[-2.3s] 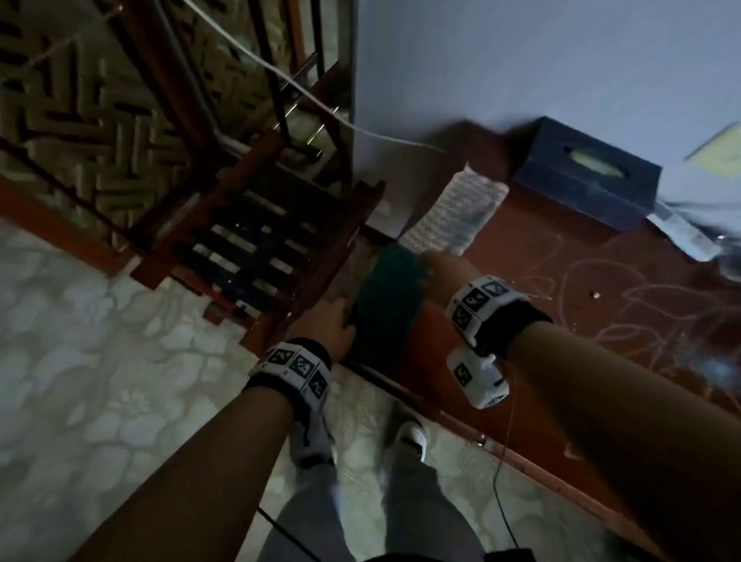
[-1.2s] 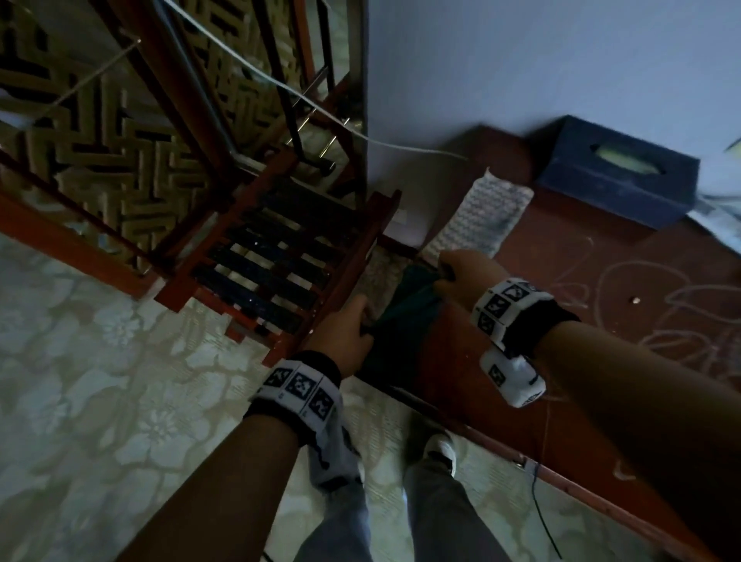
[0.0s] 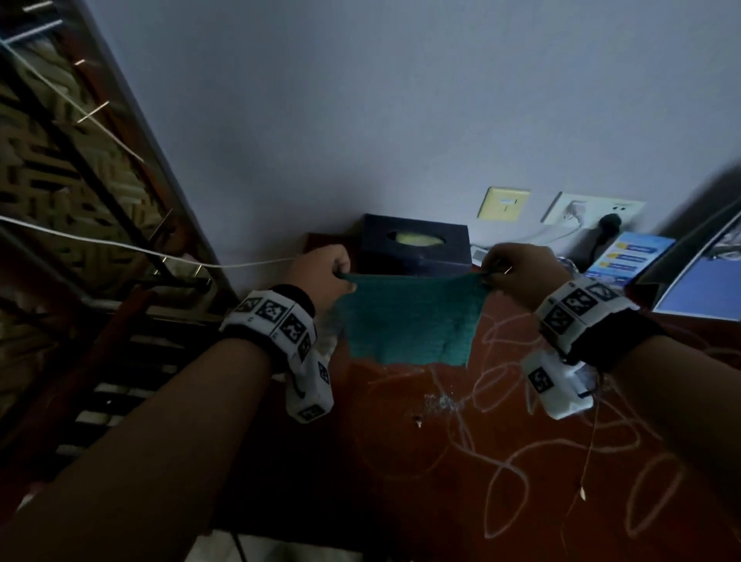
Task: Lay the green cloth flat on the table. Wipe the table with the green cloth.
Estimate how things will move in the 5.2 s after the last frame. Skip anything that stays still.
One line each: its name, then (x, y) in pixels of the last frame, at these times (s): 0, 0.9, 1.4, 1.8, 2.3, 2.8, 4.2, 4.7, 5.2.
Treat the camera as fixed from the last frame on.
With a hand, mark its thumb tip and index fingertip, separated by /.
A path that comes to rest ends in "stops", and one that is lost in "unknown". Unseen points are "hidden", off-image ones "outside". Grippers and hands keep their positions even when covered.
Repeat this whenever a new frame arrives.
green cloth: (412, 317) (411, 304) (407, 321) (408, 320) (404, 308) (399, 333) (399, 354) (395, 362) (392, 363)
left hand: (354, 285)/(344, 274) (366, 327)/(371, 327) (352, 389)/(365, 373) (342, 431)/(353, 400) (342, 432)/(351, 394) (348, 424)/(355, 388) (341, 421)/(352, 394) (306, 449)/(294, 406) (309, 447)/(298, 406)
right hand: (486, 277)/(483, 270) (471, 321)/(467, 321) (445, 347)/(449, 330) (383, 332)/(395, 301) (369, 313)/(389, 289) (363, 352)/(381, 322) (354, 388)/(370, 352) (342, 396)/(363, 358) (333, 395)/(353, 356)

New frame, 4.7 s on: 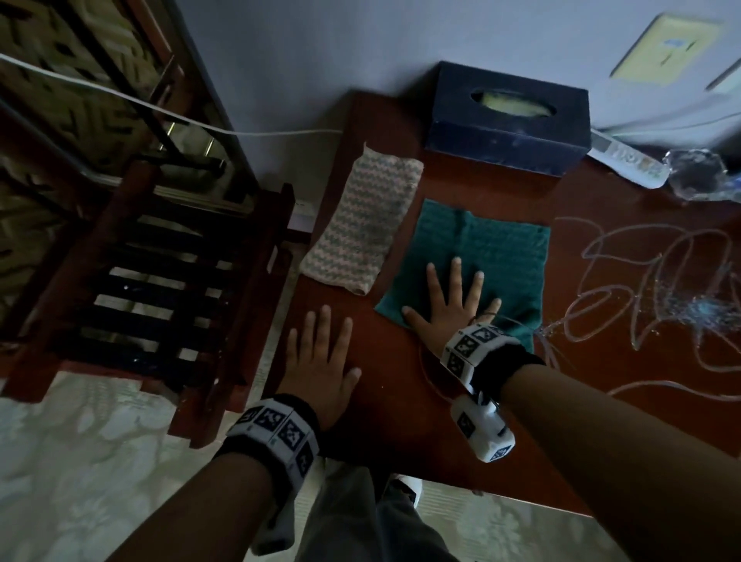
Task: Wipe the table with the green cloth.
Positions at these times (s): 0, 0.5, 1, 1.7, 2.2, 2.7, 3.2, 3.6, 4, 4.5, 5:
green cloth: (472, 272) (469, 274) (442, 314) (436, 344) (436, 359) (449, 374) (451, 376) (474, 384) (486, 386) (492, 379) (502, 351)
left hand: (361, 366)/(342, 314) (366, 365)/(349, 316) (368, 359)/(351, 314) (366, 362)/(351, 313) (381, 376)/(352, 314) (382, 387)/(352, 315) (381, 386)/(353, 315) (392, 362)/(364, 313) (434, 313)/(434, 270) (453, 310)/(437, 264) (460, 309)/(440, 262)
right hand: (401, 308)/(428, 264) (390, 305)/(415, 261) (372, 365)/(393, 307) (366, 380)/(396, 333) (396, 441)/(397, 385) (416, 410)/(442, 365) (402, 405)/(440, 364) (439, 428)/(460, 375) (438, 419)/(478, 370) (433, 408)/(486, 353) (446, 358)/(500, 319)

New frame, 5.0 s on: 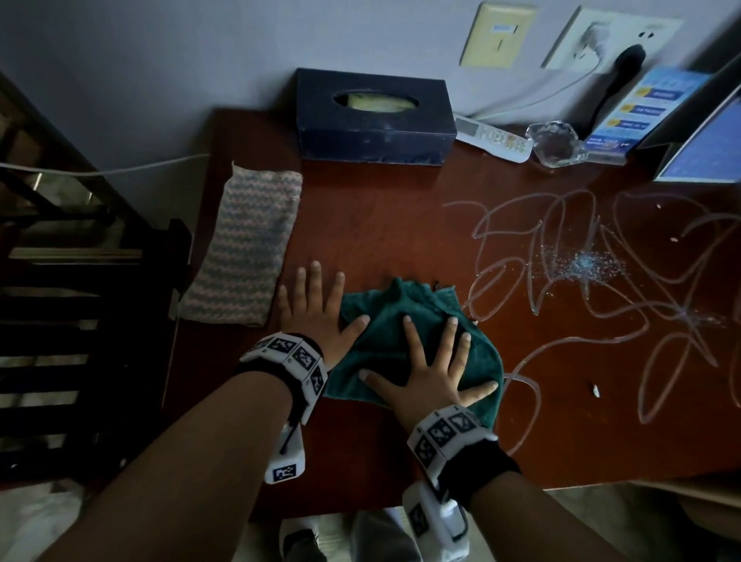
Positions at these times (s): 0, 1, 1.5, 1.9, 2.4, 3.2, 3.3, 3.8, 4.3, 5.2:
green cloth: (412, 350) (430, 313) (420, 274) (423, 249) (427, 238) (454, 217) (453, 213) (478, 221) (486, 254) (492, 282)
left hand: (366, 315)/(337, 272) (360, 311)/(344, 271) (374, 328)/(347, 272) (373, 329)/(347, 272) (377, 327)/(347, 271) (392, 311)/(375, 270) stops
right hand: (357, 372)/(405, 316) (398, 329)/(378, 275) (377, 266)/(387, 219) (390, 237)/(407, 192) (389, 246)/(389, 199) (424, 248)/(416, 199) (423, 240)/(422, 191) (427, 238)/(454, 194) (427, 266)/(468, 225) (443, 277)/(473, 243)

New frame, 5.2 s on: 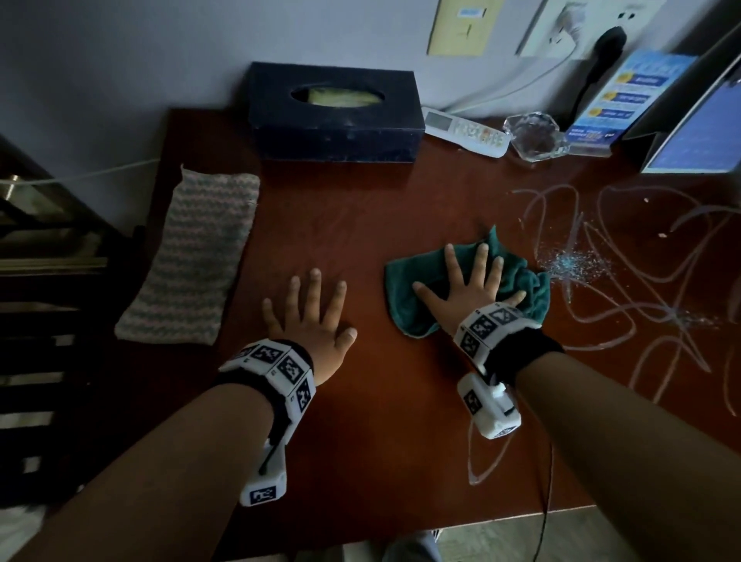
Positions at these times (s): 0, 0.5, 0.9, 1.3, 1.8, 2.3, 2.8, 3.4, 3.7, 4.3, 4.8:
green cloth: (465, 287) (464, 330) (473, 352) (480, 369) (484, 376) (498, 390) (524, 399) (527, 379) (532, 367) (547, 352) (549, 331)
left hand: (353, 324)/(339, 280) (355, 322)/(337, 280) (383, 367)/(377, 320) (386, 366)/(377, 320) (387, 366)/(376, 321) (388, 364)/(376, 320) (393, 357)/(381, 315) (455, 321)/(444, 281) stops
right hand: (412, 283)/(446, 246) (412, 344)/(438, 289) (420, 366)/(442, 311) (420, 402)/(434, 344) (421, 414)/(439, 374) (448, 443)/(443, 397) (523, 439)/(510, 396) (533, 432)/(519, 394) (556, 424)/(530, 390) (523, 383)/(532, 345) (550, 346)/(537, 313)

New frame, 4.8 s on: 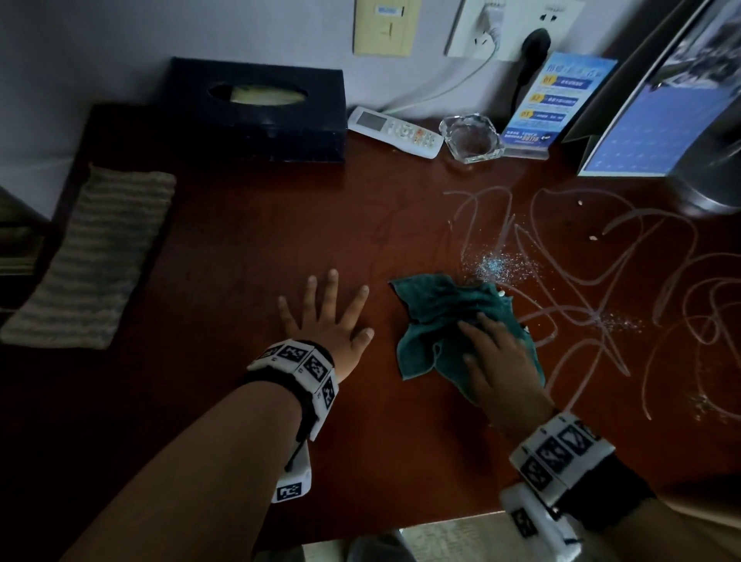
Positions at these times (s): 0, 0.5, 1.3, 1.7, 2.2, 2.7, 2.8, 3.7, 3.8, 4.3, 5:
green cloth: (463, 335) (462, 334) (447, 297) (436, 255) (447, 231) (448, 224) (448, 219) (496, 222) (501, 230) (512, 263) (522, 301)
left hand: (371, 325)/(363, 284) (370, 326)/(362, 284) (378, 308)/(367, 265) (392, 302)/(377, 261) stops
right hand: (460, 350)/(455, 317) (443, 365)/(411, 321) (411, 313)/(402, 263) (397, 256)/(401, 213) (427, 209)/(456, 180) (426, 248)/(413, 207) (426, 240)/(418, 196) (446, 249)/(473, 200) (449, 256)/(478, 209) (457, 292)/(488, 238) (462, 328)/(497, 273)

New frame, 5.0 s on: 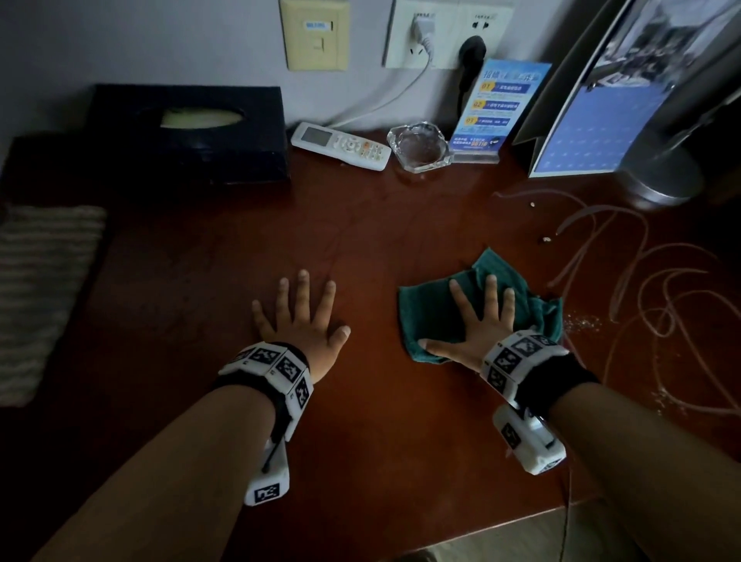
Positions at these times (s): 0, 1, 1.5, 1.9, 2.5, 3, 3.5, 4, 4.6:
green cloth: (477, 311) (505, 374) (509, 369) (525, 392) (537, 396) (551, 390) (581, 388) (556, 371) (570, 363)
left hand: (348, 322)/(328, 280) (406, 370)/(384, 326) (407, 369)/(385, 326) (408, 369)/(385, 326) (412, 368)/(386, 324) (463, 355)/(448, 313) stops
right hand: (419, 344)/(452, 283) (480, 452)/(468, 356) (435, 393)/(453, 360) (477, 445)/(466, 395) (511, 459)/(502, 415) (565, 459)/(541, 415) (598, 485)/(571, 413) (582, 437)/(568, 397) (554, 391)/(563, 352)

